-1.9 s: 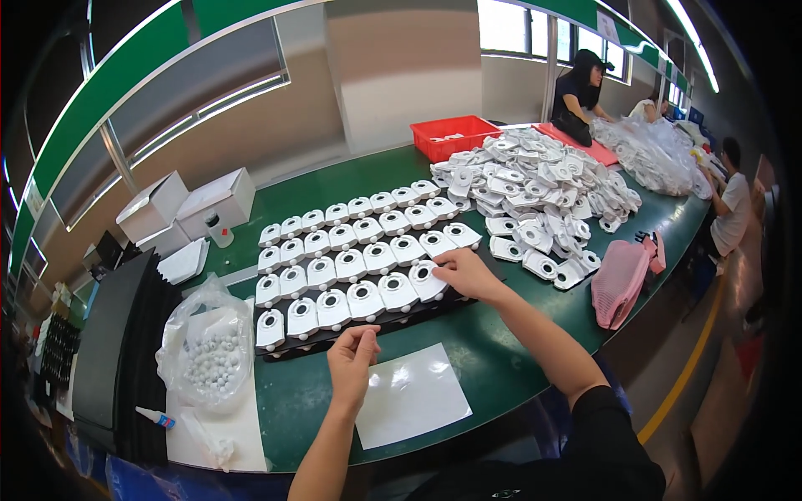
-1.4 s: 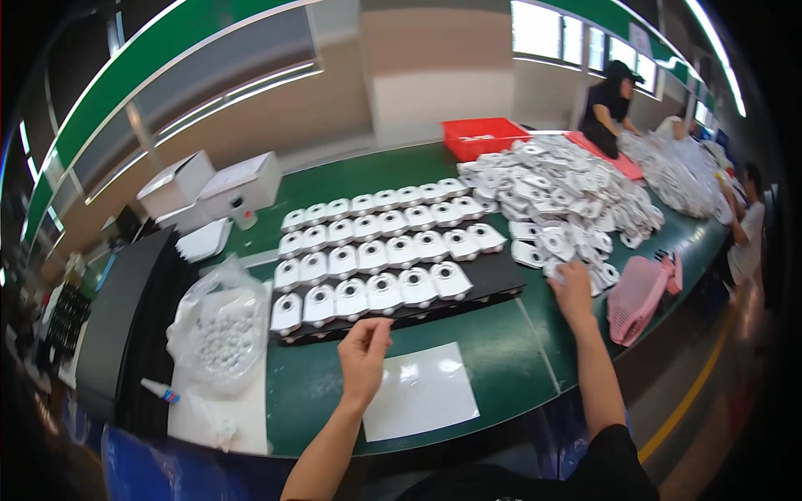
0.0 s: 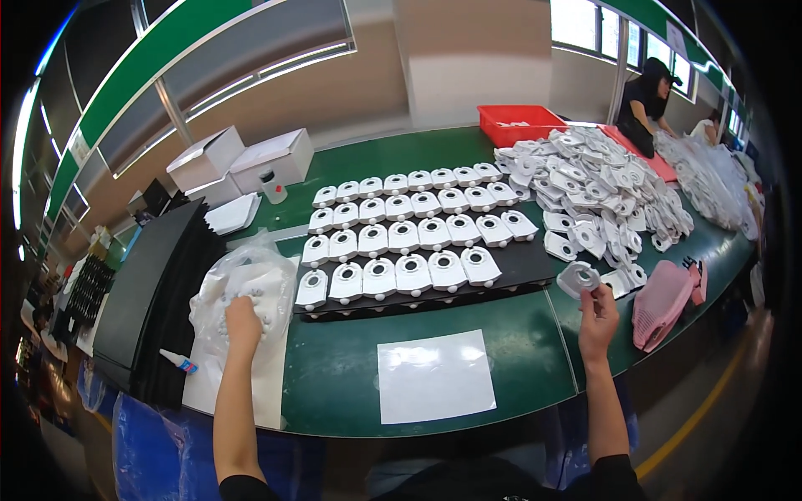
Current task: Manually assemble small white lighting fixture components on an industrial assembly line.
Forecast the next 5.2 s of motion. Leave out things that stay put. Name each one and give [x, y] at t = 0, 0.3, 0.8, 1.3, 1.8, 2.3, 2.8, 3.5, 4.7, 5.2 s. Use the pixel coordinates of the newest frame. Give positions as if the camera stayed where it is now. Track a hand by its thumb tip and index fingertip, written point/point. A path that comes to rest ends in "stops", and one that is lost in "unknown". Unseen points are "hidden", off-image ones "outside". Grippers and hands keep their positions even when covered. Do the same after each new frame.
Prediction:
white plastic fixture housing: [578, 279] [501, 324] [439, 356] [436, 363] [482, 319] [484, 320] [475, 324] [427, 325] [315, 364] [505, 260]
small white ball: hidden [311, 309] [422, 300] [418, 303] [436, 316] [450, 331] hidden hidden hidden hidden
small white ball: hidden [312, 327] [410, 319] [413, 325] [415, 331] [418, 337] [423, 343] hidden hidden hidden
left hand: [251, 313]/[252, 311] [310, 315]/[312, 303] [412, 297]/[426, 297] [412, 307]/[420, 296] [434, 321]/[440, 309] [450, 341]/[452, 324] [459, 363]/[461, 328] [212, 350]/[203, 351] [319, 393]/[311, 390] [209, 365]/[207, 367]
right hand: [584, 293]/[590, 282] [514, 330]/[514, 324] [455, 360]/[454, 352] [455, 366]/[451, 354] [482, 331]/[476, 317] [487, 327]/[480, 315] [480, 336]/[471, 323] [452, 330]/[445, 314] [329, 363]/[322, 338] [519, 257]/[516, 241]

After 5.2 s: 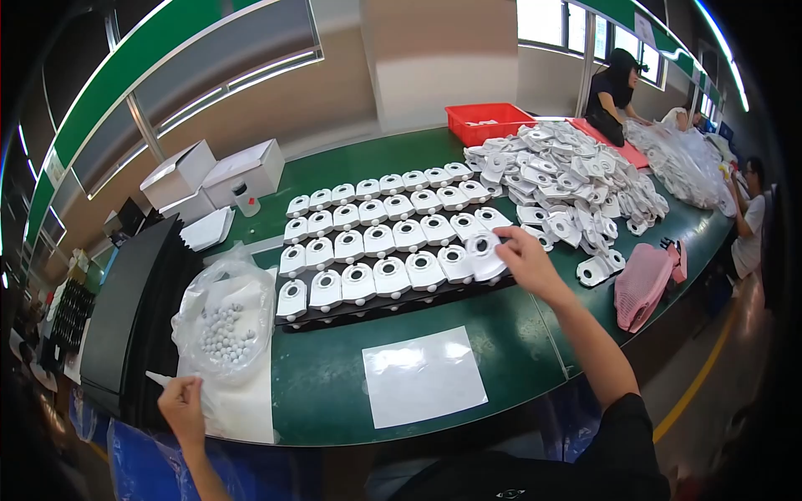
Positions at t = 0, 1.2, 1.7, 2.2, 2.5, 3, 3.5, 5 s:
white plastic fixture housing: [538, 237] [536, 247] [527, 322] [487, 340] [434, 353] [431, 355] [448, 343] [463, 312]
small white ball: hidden [412, 308] [408, 314] [404, 308] [401, 302] [404, 304] [408, 306] [430, 328]
left hand: [197, 383]/[195, 386] [405, 302]/[414, 309] [406, 316]/[412, 307] [403, 314]/[408, 301] [397, 310]/[402, 296] unknown
right hand: [498, 252]/[494, 236] [552, 273]/[546, 255] [544, 316]/[533, 300] [513, 341]/[507, 332] [448, 358]/[445, 350] [445, 358]/[442, 350] [450, 351]/[446, 345] [467, 315]/[466, 310]

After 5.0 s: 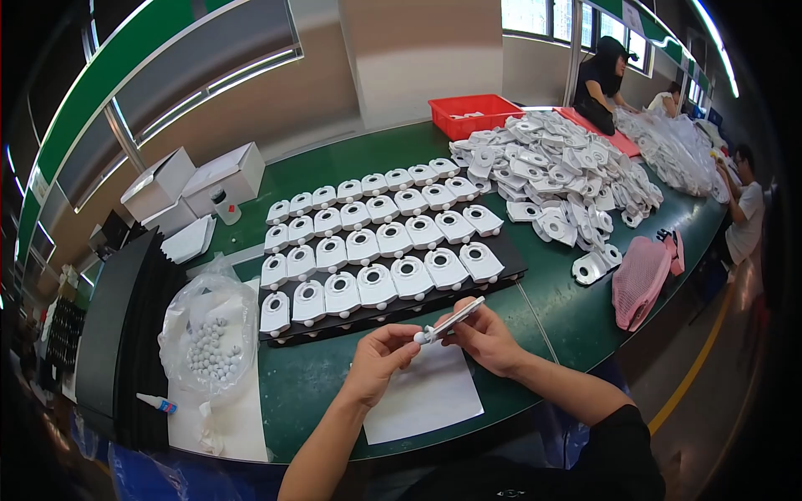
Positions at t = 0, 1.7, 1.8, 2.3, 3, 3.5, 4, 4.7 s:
white plastic fixture housing: [454, 319] [504, 250] stops
black foam sheet: [112, 321] [112, 321] [112, 321] [112, 321] [112, 321] [112, 321] [104, 328] [117, 243]
right hand: [458, 323]/[457, 318] [513, 237]/[510, 233] [515, 236]/[509, 233] [520, 235]/[511, 232] [513, 238]/[508, 231] [521, 230]/[511, 229] [538, 229]/[532, 224] [536, 228]/[529, 227]

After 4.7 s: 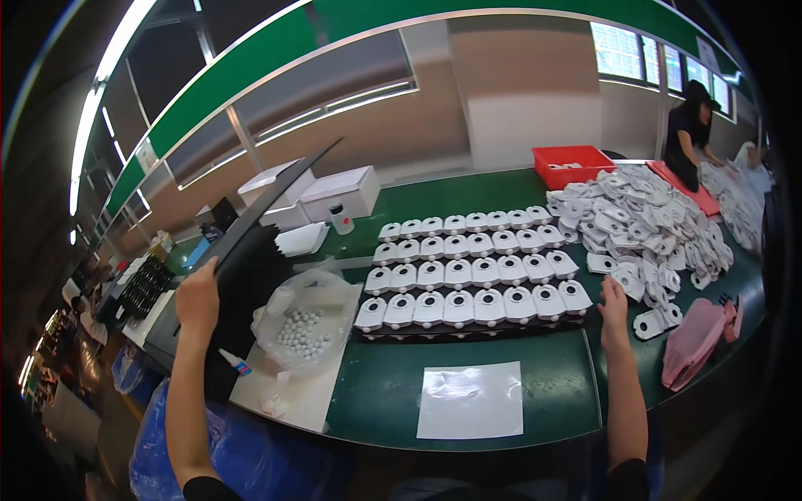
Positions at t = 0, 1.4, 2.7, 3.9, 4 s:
white plastic fixture housing: [649, 324] [649, 324] [649, 324] [637, 325] [632, 325]
black foam sheet: [244, 225] [473, 270] [477, 271] [464, 267] [464, 267]
left hand: [214, 275]/[214, 261] [339, 324]/[341, 315] [342, 324]/[347, 314] outside outside
right hand: [609, 280]/[604, 279] [597, 281]/[593, 272] [594, 271]/[584, 269] [648, 334]/[643, 327] [644, 334]/[640, 327]

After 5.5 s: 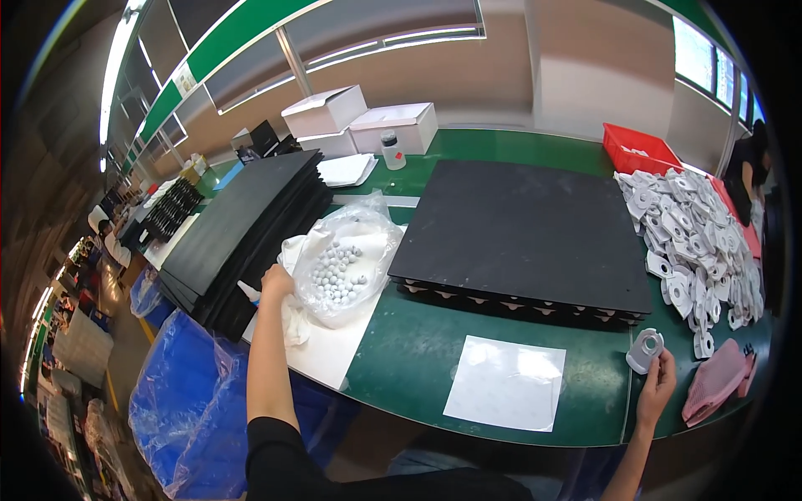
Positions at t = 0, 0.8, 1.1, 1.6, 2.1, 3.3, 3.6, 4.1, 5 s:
white plastic fixture housing: [644, 351] [643, 351] [643, 351] [642, 349] [643, 352] [547, 364] [527, 362] [527, 364] [572, 359]
handful of small white balls: hidden hidden hidden hidden hidden [377, 265] [493, 322] [491, 319] [503, 336]
left hand: [289, 279]/[284, 278] [299, 254]/[302, 253] [305, 252]/[305, 246] [357, 228]/[349, 225] [395, 233]/[390, 231] [384, 239]/[393, 250] [507, 288]/[522, 291] [500, 293]/[512, 297] [521, 318]/[529, 319]
right hand: [658, 360]/[657, 349] [657, 359]/[656, 350] [656, 359]/[655, 350] [656, 357]/[655, 348] [657, 359]/[655, 351] [567, 370]/[566, 358] [541, 368]/[538, 362] [539, 370]/[539, 361] [567, 364]/[572, 351]

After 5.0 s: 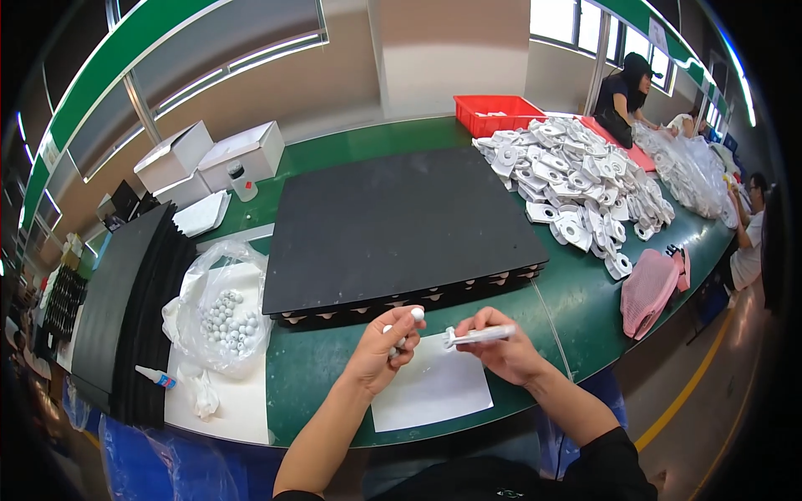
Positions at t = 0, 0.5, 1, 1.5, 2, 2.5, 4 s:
white plastic fixture housing: [480, 336] [461, 341] [469, 303] [468, 315] [389, 274] [291, 242] [292, 244]
left hand: [410, 315]/[419, 312] [416, 321]/[421, 309] [426, 327]/[428, 322] [427, 328]/[428, 335] [379, 299]/[410, 322] [389, 308]/[409, 312] [388, 303]/[398, 303]
right hand: [477, 341]/[477, 327] [473, 344]/[478, 337] [471, 312]/[468, 299] [468, 319]/[468, 310] [414, 278]/[408, 259] [302, 237]/[306, 233] [453, 357]/[449, 351]

